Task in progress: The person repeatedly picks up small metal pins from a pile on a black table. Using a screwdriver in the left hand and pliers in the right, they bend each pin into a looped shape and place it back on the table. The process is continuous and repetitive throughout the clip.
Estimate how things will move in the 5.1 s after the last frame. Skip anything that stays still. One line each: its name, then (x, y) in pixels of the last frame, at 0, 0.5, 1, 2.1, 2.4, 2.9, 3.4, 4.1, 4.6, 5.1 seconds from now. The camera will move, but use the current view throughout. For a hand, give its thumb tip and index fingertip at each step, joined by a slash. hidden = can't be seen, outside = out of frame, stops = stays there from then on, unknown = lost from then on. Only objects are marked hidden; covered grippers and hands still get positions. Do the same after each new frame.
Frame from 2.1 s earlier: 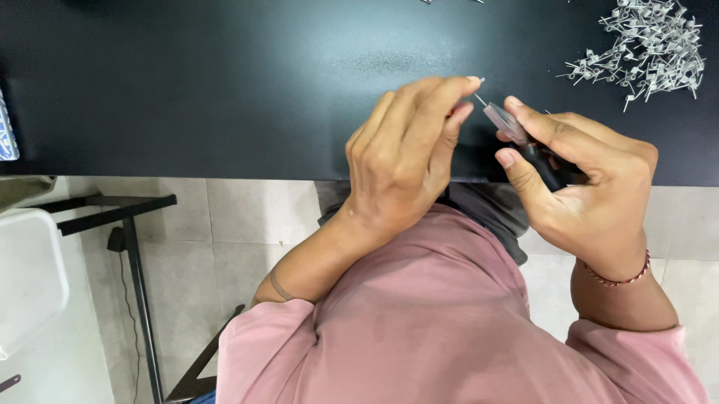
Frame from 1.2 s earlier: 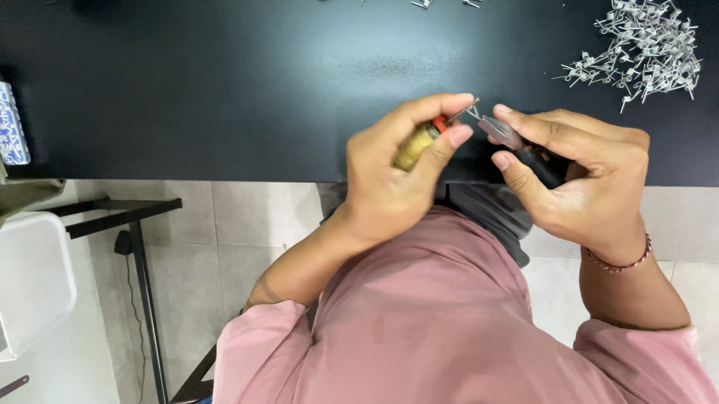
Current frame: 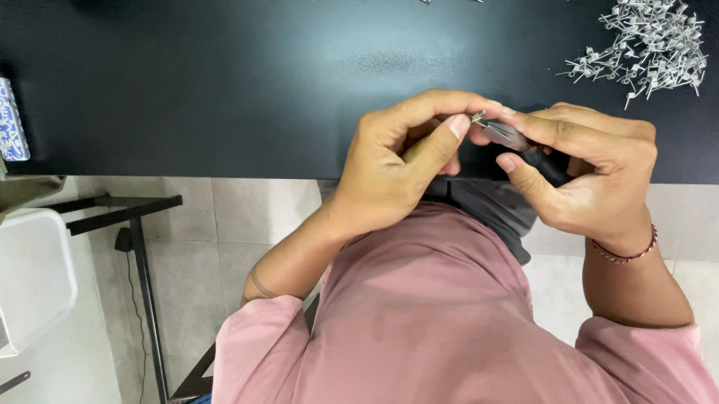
black-handled pliers: (526, 147) (522, 154) (551, 190) (548, 190) (550, 174) (533, 172) (549, 129) (540, 142) (510, 182) (510, 183)
yellow-handled screwdriver: hidden (420, 147) hidden (433, 219) (408, 164) (414, 165) (412, 155) (405, 157) (395, 151) (395, 147)
coiled metal pin: (479, 118) (475, 119) (484, 156) (480, 185) (475, 143) (477, 153) (484, 126) (492, 158) (479, 144) (478, 133)
left hand: (462, 120)/(493, 108) (463, 117)/(475, 107) (463, 160)/(473, 140) (463, 178)/(470, 174) (464, 153)/(469, 145) (467, 150)/(473, 142) (471, 130)/(480, 126) (484, 152)/(492, 143) (466, 137)/(474, 131) (466, 129)/(471, 120)
right hand: (498, 149)/(507, 117) (494, 159)/(506, 128) (527, 180)/(546, 147) (511, 182)/(519, 153) (514, 181)/(522, 143) (499, 172)/(511, 137) (524, 149)/(510, 115) (502, 170)/(515, 142) (496, 165)/(519, 146) (493, 169)/(521, 149)

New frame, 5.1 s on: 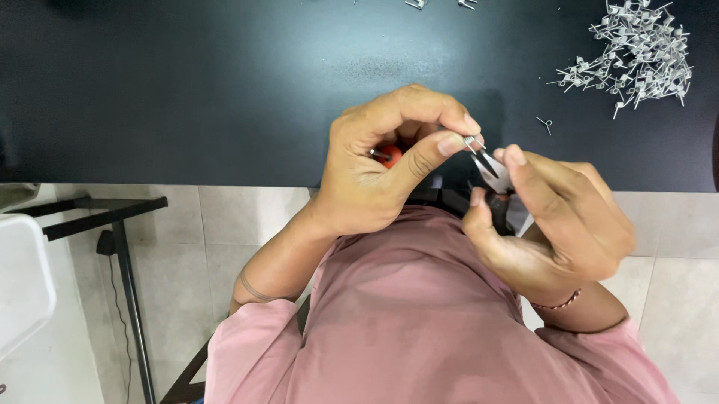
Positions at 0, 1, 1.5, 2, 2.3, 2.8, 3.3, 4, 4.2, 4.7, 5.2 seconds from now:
black-handled pliers: (502, 191) (629, 126) (614, 143) (587, 164) (538, 151) (521, 160) (518, 152) (522, 157) stops
yellow-handled screwdriver: (388, 156) (412, 110) (441, 138) (469, 166) (426, 151) (414, 153) (441, 119) (410, 130) (414, 144) (416, 137) (410, 164)
coiled metal pin: (547, 123) (547, 123) (551, 124) (525, 137) (487, 109) (478, 112) (472, 90) (477, 109) (472, 115) (478, 112) (476, 125)
left hand: (459, 138)/(465, 129) (400, 110)/(406, 56) (452, 131)/(487, 92) (501, 166)/(521, 123) (476, 135)/(489, 101) (465, 134)/(476, 105) (448, 105)/(458, 93) (460, 120)/(467, 105) (452, 130)/(456, 102) (448, 124)/(470, 111) (453, 148)/(473, 125)
right hand: (485, 176)/(514, 157) (611, 135)/(631, 110) (561, 114)/(559, 115) (527, 132)/(541, 133) (500, 170)/(534, 128) (490, 157)/(505, 115) (493, 155)/(502, 118) (498, 159)/(501, 124) (498, 157)/(500, 123) (496, 156)/(501, 124) (495, 158)/(495, 129)

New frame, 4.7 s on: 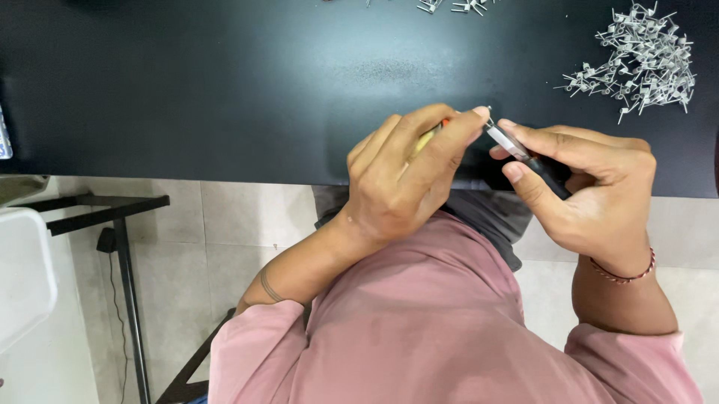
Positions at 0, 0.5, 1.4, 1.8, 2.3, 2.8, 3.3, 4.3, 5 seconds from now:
black-handled pliers: (528, 160) (529, 165) (518, 172) (546, 196) (552, 201) (550, 197) (541, 179) (541, 142) (532, 175)
yellow-handled screwdriver: (427, 139) (420, 165) (437, 153) (437, 165) (436, 182) (436, 199) (408, 166) (413, 164) (412, 161)
coiled metal pin: (489, 116) (486, 129) (476, 136) (490, 166) (493, 181) (489, 185) (472, 143) (481, 140) (481, 163)
left hand: (459, 127)/(481, 115) (463, 151)/(483, 129) (464, 131)/(473, 121) (465, 166)/(479, 146) (485, 182)/(486, 169) (475, 186)/(471, 178) (460, 144)/(460, 138) (470, 144)/(475, 143) (472, 159)/(479, 153)
right hand: (503, 160)/(509, 129) (502, 162)/(503, 133) (492, 176)/(496, 146) (519, 186)/(536, 155) (530, 179)/(543, 162) (517, 183)/(527, 161) (508, 181)/(519, 150) (508, 157)/(508, 133) (510, 199)/(511, 160)

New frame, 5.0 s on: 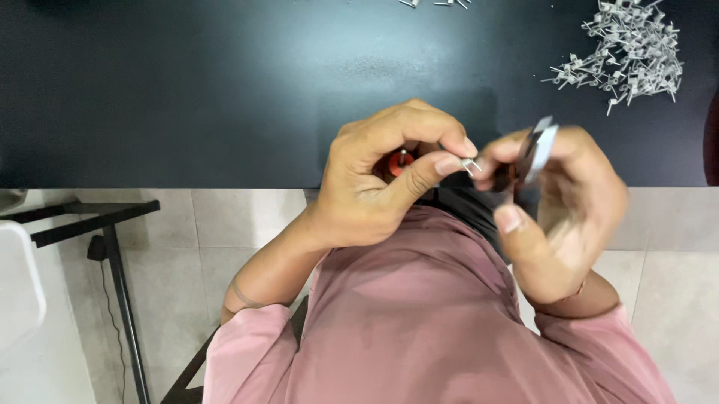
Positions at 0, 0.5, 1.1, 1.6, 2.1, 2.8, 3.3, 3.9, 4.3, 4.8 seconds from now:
black-handled pliers: (522, 174) (502, 187) (501, 193) (504, 192) (556, 180) (593, 113) (598, 102) (587, 106) (595, 111) (590, 120)
yellow-handled screwdriver: (399, 164) (392, 158) (401, 158) (403, 156) (404, 145) (430, 137) (427, 147) (431, 155) (425, 153) (433, 166)
coiled metal pin: (470, 164) (461, 159) (469, 154) (473, 154) (475, 138) hidden hidden hidden hidden hidden
left hand: (460, 160)/(467, 153) (448, 152)/(457, 149) (456, 149)/(461, 143) (455, 147)/(467, 142) (460, 138)/(471, 128) (439, 115)/(443, 70) (464, 145)/(476, 83) (468, 158)/(485, 104) (455, 142)/(480, 98) (468, 152)/(493, 103)
right hand: (500, 200)/(501, 158) (495, 165)/(506, 158) (484, 176)/(500, 161) (489, 175)/(512, 160) (524, 170)/(571, 136) (584, 97)/(565, 87) (583, 85)/(578, 77) (570, 94)/(565, 78) (583, 91)/(572, 82) (549, 95)/(550, 101)

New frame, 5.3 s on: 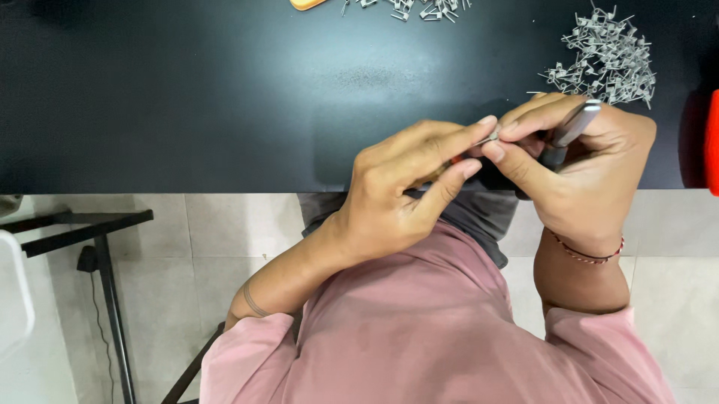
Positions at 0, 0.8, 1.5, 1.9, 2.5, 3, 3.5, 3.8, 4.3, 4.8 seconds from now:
black-handled pliers: (558, 146) (502, 152) (497, 147) (501, 146) (505, 150) (506, 151) (502, 156) (502, 157) (498, 164) (526, 187)
yellow-handled screwdriver: (445, 166) (393, 155) (386, 120) (394, 137) hidden hidden (394, 162) hidden hidden hidden
coiled metal pin: (494, 136) (454, 114) (450, 92) (449, 102) (457, 112) (458, 117) (457, 126) (456, 129) (452, 130) (460, 159)
left hand: (475, 167)/(487, 127) (443, 137)/(451, 109) (428, 100)/(437, 86) (439, 129)/(447, 108) (439, 133)/(462, 116) (431, 134)/(444, 110) (436, 130)/(467, 113) (443, 135)/(461, 123) (432, 123)/(444, 116) (447, 160)/(446, 150)
right hand: (481, 140)/(508, 136) (475, 154)/(483, 117) (480, 148)/(480, 122) (480, 147)/(479, 124) (479, 154)/(482, 131) (480, 150)/(481, 127) (478, 158)/(481, 130) (478, 157)/(477, 131) (477, 172)/(478, 138) (500, 181)/(518, 147)

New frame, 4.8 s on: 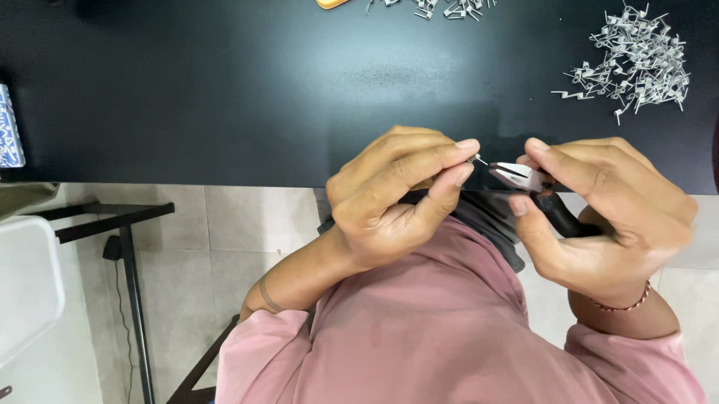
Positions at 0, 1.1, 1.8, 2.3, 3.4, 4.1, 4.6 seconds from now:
black-handled pliers: (544, 189) (534, 181) (529, 179) (515, 166) (519, 183) (514, 185) (502, 191)
coiled metal pin: (476, 158) (468, 172) (465, 159) (467, 145) (465, 163) (466, 154) (468, 157)
left hand: (463, 159)/(463, 148) (455, 169)/(453, 162) (454, 155)/(460, 150) (454, 148)/(461, 140) (455, 160)/(466, 155) (459, 150)/(466, 145) (456, 150)/(456, 144)
right hand: (517, 182)/(536, 148) (503, 172)/(513, 143) (500, 174)/(513, 144) (488, 171)/(490, 141) (489, 191)/(503, 156) (510, 165)/(515, 154) (494, 171)/(501, 159)

